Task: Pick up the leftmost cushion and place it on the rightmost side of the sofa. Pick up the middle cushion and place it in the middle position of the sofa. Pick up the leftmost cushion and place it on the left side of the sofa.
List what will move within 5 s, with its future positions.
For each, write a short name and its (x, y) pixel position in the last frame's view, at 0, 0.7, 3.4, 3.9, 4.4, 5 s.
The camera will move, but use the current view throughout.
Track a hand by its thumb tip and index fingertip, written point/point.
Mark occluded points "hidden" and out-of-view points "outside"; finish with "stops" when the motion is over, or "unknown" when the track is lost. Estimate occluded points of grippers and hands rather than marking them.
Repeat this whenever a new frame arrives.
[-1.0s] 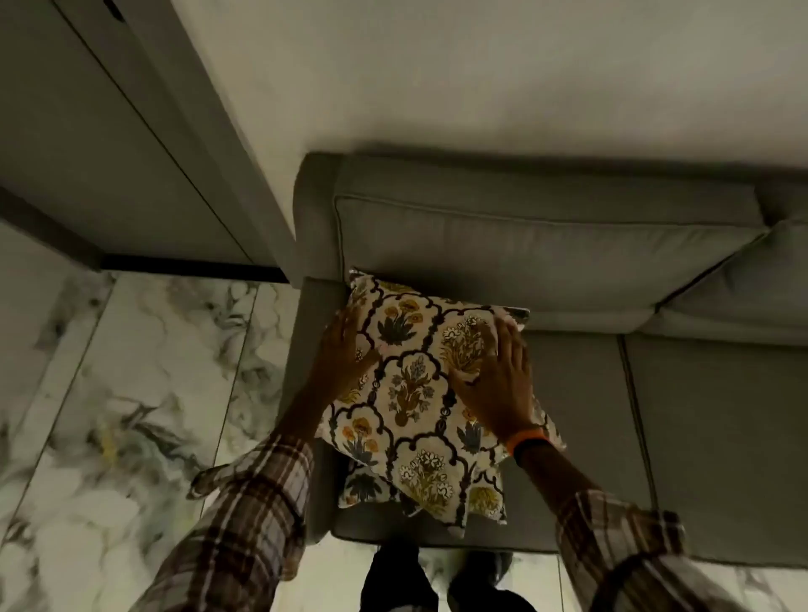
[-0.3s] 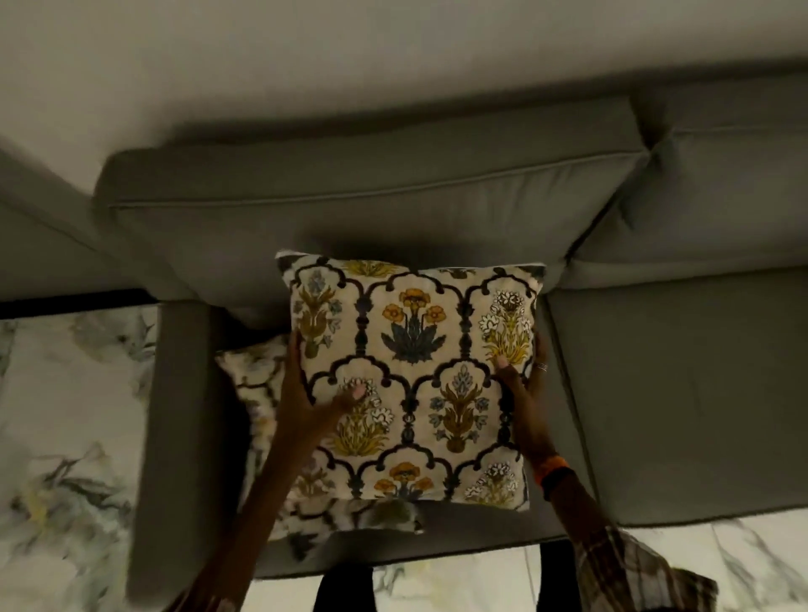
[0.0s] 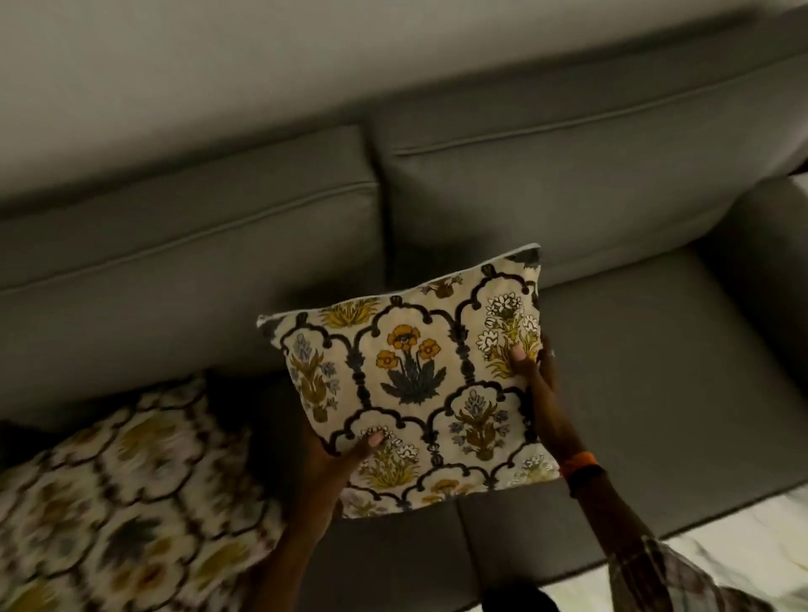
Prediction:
floral patterned cushion: (417, 385) (705, 250) (633, 307) stops
floral patterned cushion: (126, 505) hidden hidden (402, 333) (239, 427) (239, 427)
floral patterned cushion: (148, 553) (148, 553) (148, 553) (148, 553) (148, 553) (144, 475)
left hand: (388, 437)/(338, 398) (682, 299)/(658, 251) unknown
right hand: (515, 345)/(527, 321) outside/(789, 211) unknown

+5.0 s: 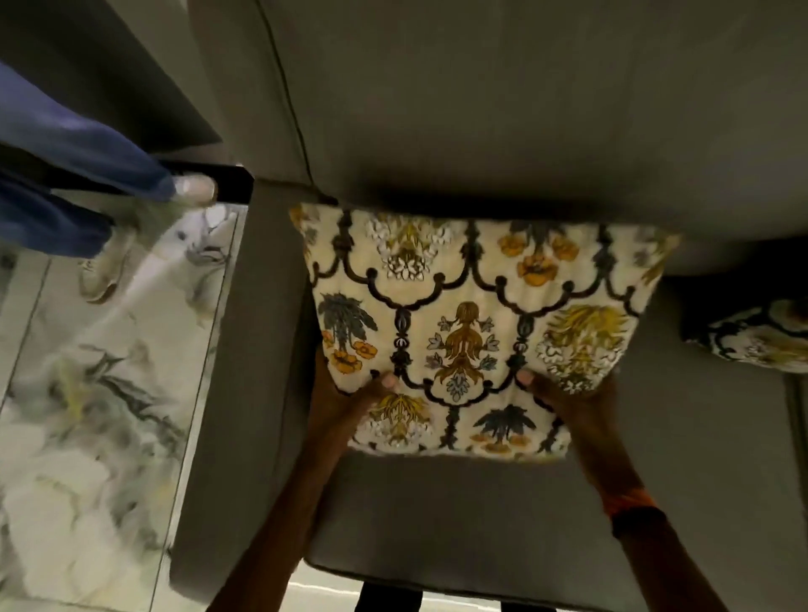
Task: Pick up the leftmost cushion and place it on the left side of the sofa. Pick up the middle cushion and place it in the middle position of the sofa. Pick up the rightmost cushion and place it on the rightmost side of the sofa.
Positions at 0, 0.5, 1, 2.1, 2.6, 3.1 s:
floral patterned cushion: (757, 334) (757, 334) (757, 334) outside (690, 268) (690, 268)
floral patterned cushion: (465, 331) (455, 268) (435, 300) (435, 300) (435, 300) hidden
left hand: (399, 383)/(350, 335) (389, 305)/(338, 257) (437, 369)/(401, 321) outside outside outside
right hand: (519, 385)/(553, 335) (501, 323)/(549, 275) (524, 343)/(602, 308) outside outside outside

